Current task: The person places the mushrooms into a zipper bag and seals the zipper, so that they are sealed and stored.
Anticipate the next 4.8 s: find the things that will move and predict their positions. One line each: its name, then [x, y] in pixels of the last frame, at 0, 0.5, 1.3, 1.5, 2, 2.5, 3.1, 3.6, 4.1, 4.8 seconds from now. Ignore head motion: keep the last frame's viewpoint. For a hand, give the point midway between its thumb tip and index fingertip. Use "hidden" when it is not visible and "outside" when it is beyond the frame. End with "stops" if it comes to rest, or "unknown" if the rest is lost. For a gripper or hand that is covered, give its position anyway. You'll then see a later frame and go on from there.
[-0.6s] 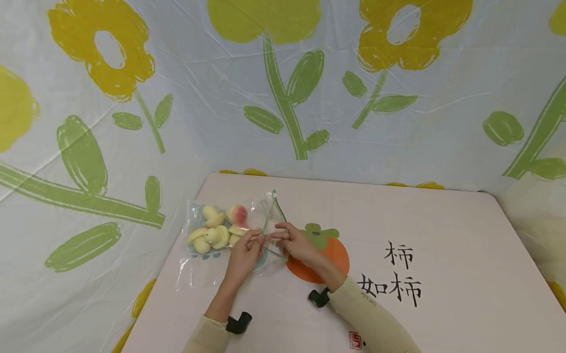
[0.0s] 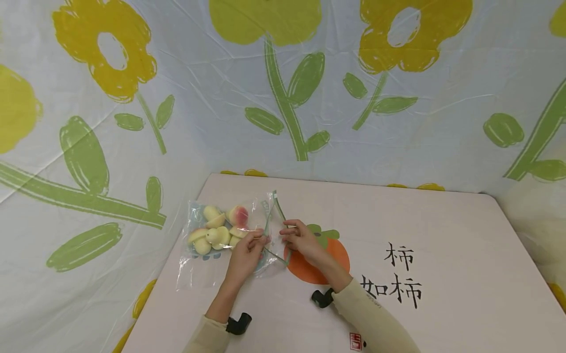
left hand: [267, 236] [271, 241] [284, 243] [287, 245] [289, 251] [285, 238] [267, 192] [273, 185] stops
right hand: [286, 230] [293, 229] [310, 223] [311, 222] [310, 221] [309, 218] [306, 213] [292, 198] [281, 194] [277, 195]

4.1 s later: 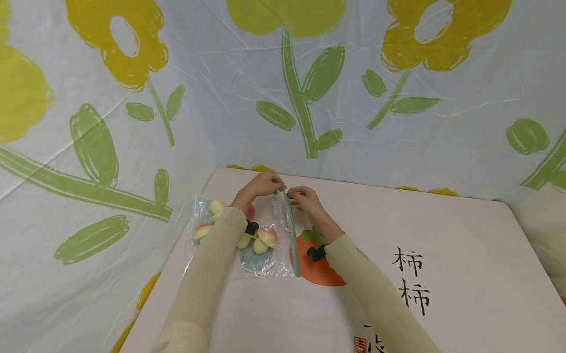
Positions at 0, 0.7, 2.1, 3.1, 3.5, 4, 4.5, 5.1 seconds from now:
right hand: [290, 191] [286, 193] [288, 202] [289, 214] [290, 220] [291, 229] [290, 238] [292, 250]

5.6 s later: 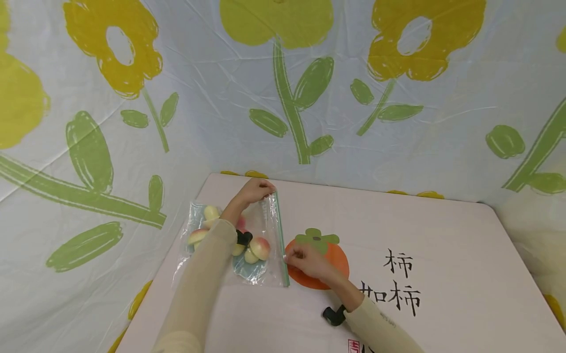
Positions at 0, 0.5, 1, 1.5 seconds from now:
right hand: [287, 263] [289, 273] [292, 282] [293, 286]

